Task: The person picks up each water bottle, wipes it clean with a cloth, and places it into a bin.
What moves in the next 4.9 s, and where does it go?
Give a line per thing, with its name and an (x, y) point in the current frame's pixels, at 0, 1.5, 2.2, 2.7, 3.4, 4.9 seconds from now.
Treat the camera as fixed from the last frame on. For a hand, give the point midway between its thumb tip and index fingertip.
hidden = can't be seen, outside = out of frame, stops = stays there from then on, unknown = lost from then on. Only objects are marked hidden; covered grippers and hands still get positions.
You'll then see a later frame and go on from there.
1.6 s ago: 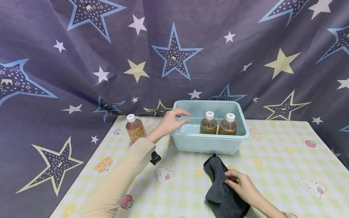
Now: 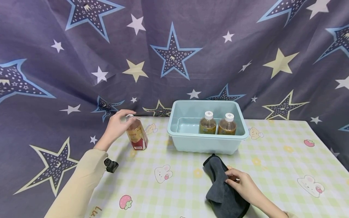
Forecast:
tea bottle with white cap and red-yellow label: (136, 133) (137, 134) (141, 139) (151, 144) (174, 155) (199, 167)
left hand: (132, 115) (130, 118) (136, 124) (147, 128) (170, 139) (199, 155)
right hand: (218, 176) (218, 177) (218, 176) (218, 176) (218, 175) (219, 167)

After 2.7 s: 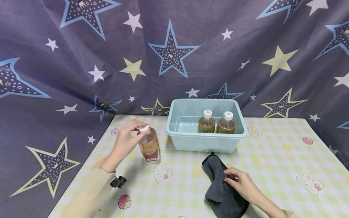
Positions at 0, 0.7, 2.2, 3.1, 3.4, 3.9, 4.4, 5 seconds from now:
tea bottle with white cap and red-yellow label: (149, 145) (172, 156) (198, 168) stops
dark gray cloth: (224, 188) (223, 187) (222, 181) (217, 175) (215, 175) (216, 184) (217, 190) (215, 181)
left hand: (145, 128) (168, 139) (198, 154) stops
right hand: (218, 175) (218, 174) (218, 167) (212, 160) (210, 162) (209, 170) (208, 176) (209, 168)

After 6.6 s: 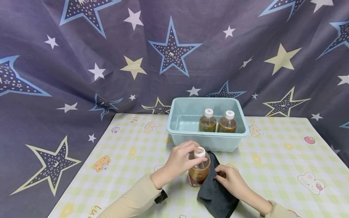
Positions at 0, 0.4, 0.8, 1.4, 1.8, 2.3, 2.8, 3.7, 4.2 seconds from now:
dark gray cloth: (217, 188) (214, 180) (216, 177) (218, 183) (218, 189) (220, 186) (225, 183) stops
right hand: (209, 174) (210, 166) (210, 161) (210, 167) (209, 174) (214, 172) (222, 172) stops

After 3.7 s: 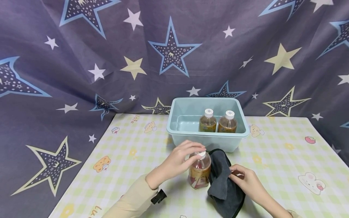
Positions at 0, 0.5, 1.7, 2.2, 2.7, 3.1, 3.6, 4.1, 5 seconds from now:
dark gray cloth: (225, 183) (225, 184) (218, 174) (218, 181) (218, 189) (219, 189) (218, 181) (217, 178) (219, 190)
right hand: (222, 172) (221, 172) (213, 161) (213, 167) (211, 176) (211, 176) (212, 168) (212, 164) (211, 176)

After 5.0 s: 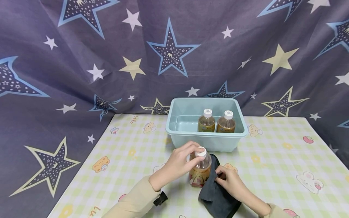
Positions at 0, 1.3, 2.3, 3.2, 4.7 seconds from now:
dark gray cloth: (218, 190) (216, 178) (217, 190) (224, 184) (225, 182)
right hand: (210, 176) (211, 164) (209, 176) (220, 173) (222, 171)

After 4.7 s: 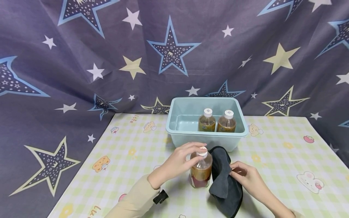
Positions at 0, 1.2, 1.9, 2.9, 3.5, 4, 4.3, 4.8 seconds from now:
dark gray cloth: (225, 182) (218, 173) (219, 184) (219, 185) (218, 178) (218, 176) (219, 180) (220, 189)
right hand: (222, 170) (214, 161) (211, 170) (211, 171) (213, 164) (213, 162) (212, 166) (211, 174)

